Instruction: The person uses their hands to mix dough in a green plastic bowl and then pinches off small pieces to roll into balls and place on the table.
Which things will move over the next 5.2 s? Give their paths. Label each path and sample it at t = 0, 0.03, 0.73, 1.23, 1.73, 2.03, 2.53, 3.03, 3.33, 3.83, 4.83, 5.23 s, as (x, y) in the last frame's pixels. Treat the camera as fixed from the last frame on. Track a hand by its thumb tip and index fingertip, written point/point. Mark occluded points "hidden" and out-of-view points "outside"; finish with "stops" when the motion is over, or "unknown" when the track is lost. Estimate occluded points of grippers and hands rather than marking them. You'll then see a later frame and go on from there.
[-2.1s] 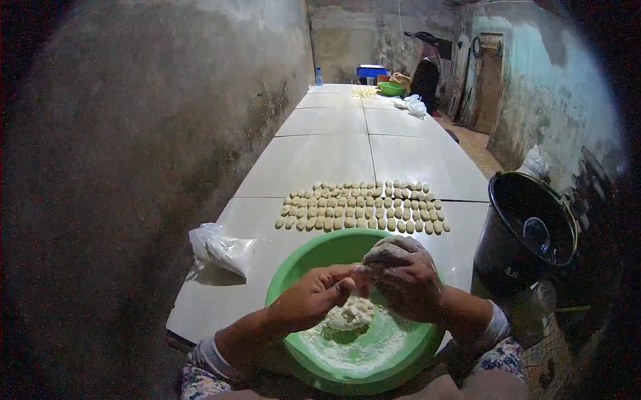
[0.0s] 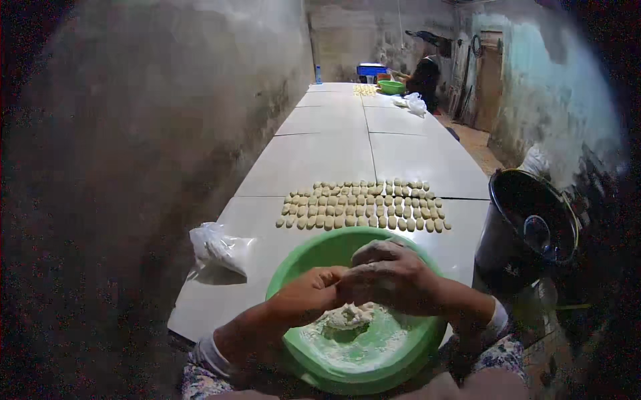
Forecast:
left hand: (357, 276)/(368, 285) (357, 278)/(367, 287) (351, 272)/(369, 284) (358, 276)/(369, 287) (364, 285)/(364, 303) (352, 273)/(359, 295) (358, 280)/(366, 271) (359, 284)/(357, 274) (349, 273)/(354, 275) (356, 283)/(372, 282) (359, 279)/(375, 275) (359, 303)/(370, 305)
right hand: (363, 291)/(355, 270) (363, 292)/(356, 275) (370, 288)/(361, 276) (370, 292)/(349, 260) (373, 291)/(364, 280) (369, 292)/(359, 266) (368, 286)/(362, 266) (373, 284)/(368, 273) (365, 285)/(363, 263) (367, 285)/(367, 272) (375, 290)/(361, 277) (370, 302)/(361, 291)

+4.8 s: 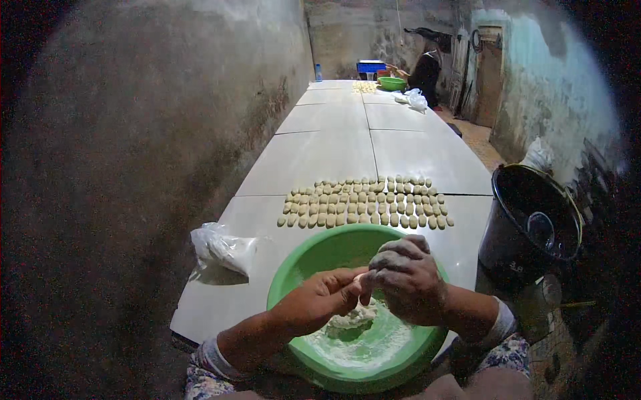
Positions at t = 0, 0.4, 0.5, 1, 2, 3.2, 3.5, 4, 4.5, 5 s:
small piece of dough: (359, 280) (358, 282) (358, 282) (358, 284) hidden hidden hidden hidden hidden (355, 254)
left hand: (360, 279)/(377, 274) (361, 303)/(372, 305) (365, 306)/(373, 311) (362, 285)/(368, 290) (326, 268)/(330, 284) (287, 203)/(345, 161) (312, 209)/(346, 174) (286, 203)/(311, 167) (306, 210)/(366, 202) (313, 210)/(353, 211)
right hand: (377, 289)/(362, 277) (372, 302)/(363, 291) (374, 307)/(368, 295) (365, 291)/(368, 266) (419, 249)/(418, 241) (327, 238)/(319, 160) (283, 225)/(328, 167) (286, 243)/(315, 174) (362, 181)/(360, 145) (376, 241)/(364, 220)

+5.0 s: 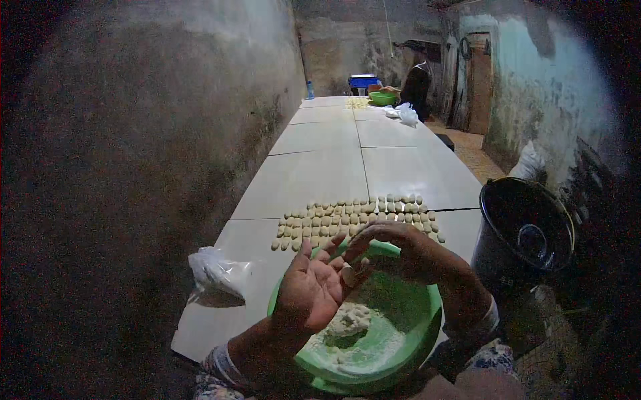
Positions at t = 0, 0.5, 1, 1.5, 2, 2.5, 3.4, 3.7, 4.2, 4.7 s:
small piece of dough: (349, 275) (357, 266) (366, 256) (359, 253) (358, 259) (353, 255) (355, 251) (353, 257) (348, 259) (356, 257)
left hand: (307, 235)/(345, 235) (337, 239)/(368, 242) (355, 261)/(364, 256) (354, 259)/(355, 255) (352, 261)/(358, 264) (347, 255)/(363, 266) (349, 259)/(361, 267) (344, 256)/(356, 276) (350, 259)/(359, 263) (352, 267)/(358, 256)
right hand: (367, 263)/(356, 244) (370, 272)/(364, 254) (370, 263)/(364, 232) (375, 279)/(358, 231) (375, 276)/(361, 260) (371, 257)/(358, 225) (374, 242)/(361, 221) (359, 267)/(343, 228) (362, 268)/(353, 218) (364, 254)/(366, 245)

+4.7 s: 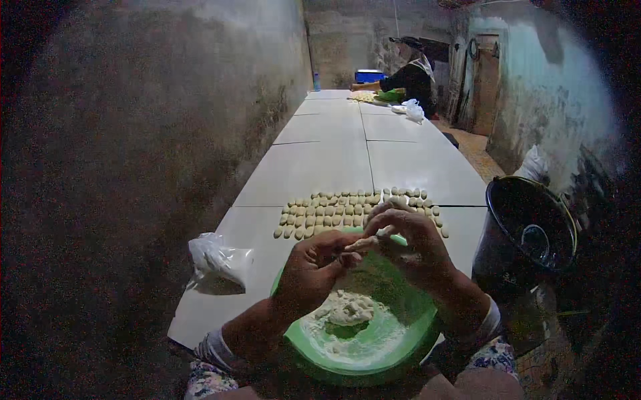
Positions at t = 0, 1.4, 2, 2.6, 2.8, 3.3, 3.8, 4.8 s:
left hand: (357, 254)/(364, 243) (356, 256)/(353, 247) (359, 261)/(360, 237) (360, 252)/(366, 256) (352, 248)/(364, 249) (364, 259)/(361, 259) (367, 255)/(373, 262) (359, 252)/(366, 270)
right hand: (370, 241)/(372, 232) (372, 253)/(362, 234) (373, 247)/(367, 240) (367, 261)/(362, 245) (366, 256)/(362, 244) (363, 255)/(360, 241) (369, 242)/(366, 245) (383, 226)/(361, 262)

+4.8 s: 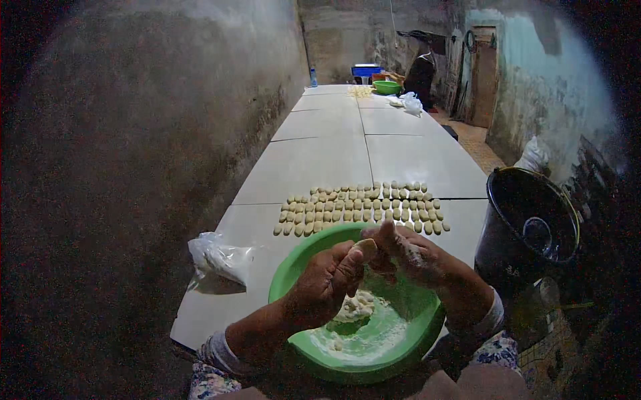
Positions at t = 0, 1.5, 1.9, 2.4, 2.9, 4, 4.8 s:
small piece of dough: (365, 249) (361, 247) (356, 253) (356, 238) (360, 238) (366, 256) hidden
left hand: (356, 248)/(365, 266) (344, 241)/(363, 251) (365, 261)/(367, 250) (344, 242)/(350, 245) (358, 249)/(367, 236) (363, 267)/(363, 270) (358, 274)/(367, 279)
right hand: (380, 222)/(359, 258) (349, 267)/(360, 187) (370, 252)/(367, 236) (360, 248)/(352, 208) (367, 246)/(358, 226) (368, 250)/(364, 257) (368, 274)/(361, 257)

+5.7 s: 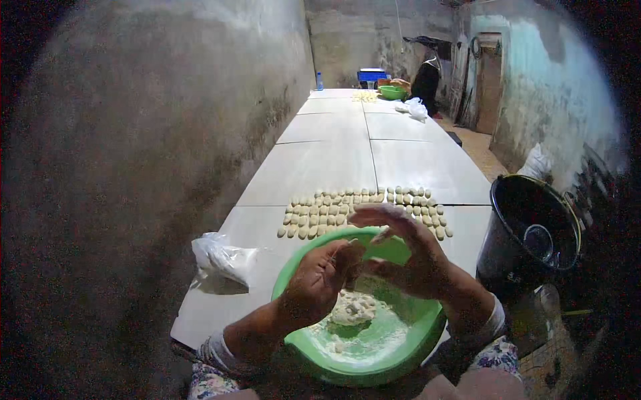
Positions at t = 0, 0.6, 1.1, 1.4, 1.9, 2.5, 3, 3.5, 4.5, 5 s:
small piece of dough: (355, 246) (350, 238) (350, 237) (362, 240) (360, 260) (357, 239) (361, 244) (357, 246) hidden hidden
left hand: (351, 244)/(358, 268) (346, 237)/(346, 231) (342, 235)/(348, 233) (355, 244)/(360, 241) (351, 246)/(367, 267) (351, 240)/(359, 261) (361, 249)/(371, 258) (361, 258)/(373, 251) (357, 254)/(366, 264) (363, 276)/(370, 265)
right hand: (363, 266)/(361, 212) (361, 251)/(370, 206) (352, 275)/(356, 201) (368, 245)/(371, 243) (369, 253)/(357, 239) (371, 246)/(370, 221) (370, 251)/(370, 242) (371, 246)/(365, 229) (373, 259)/(362, 249) (360, 248)/(356, 257)

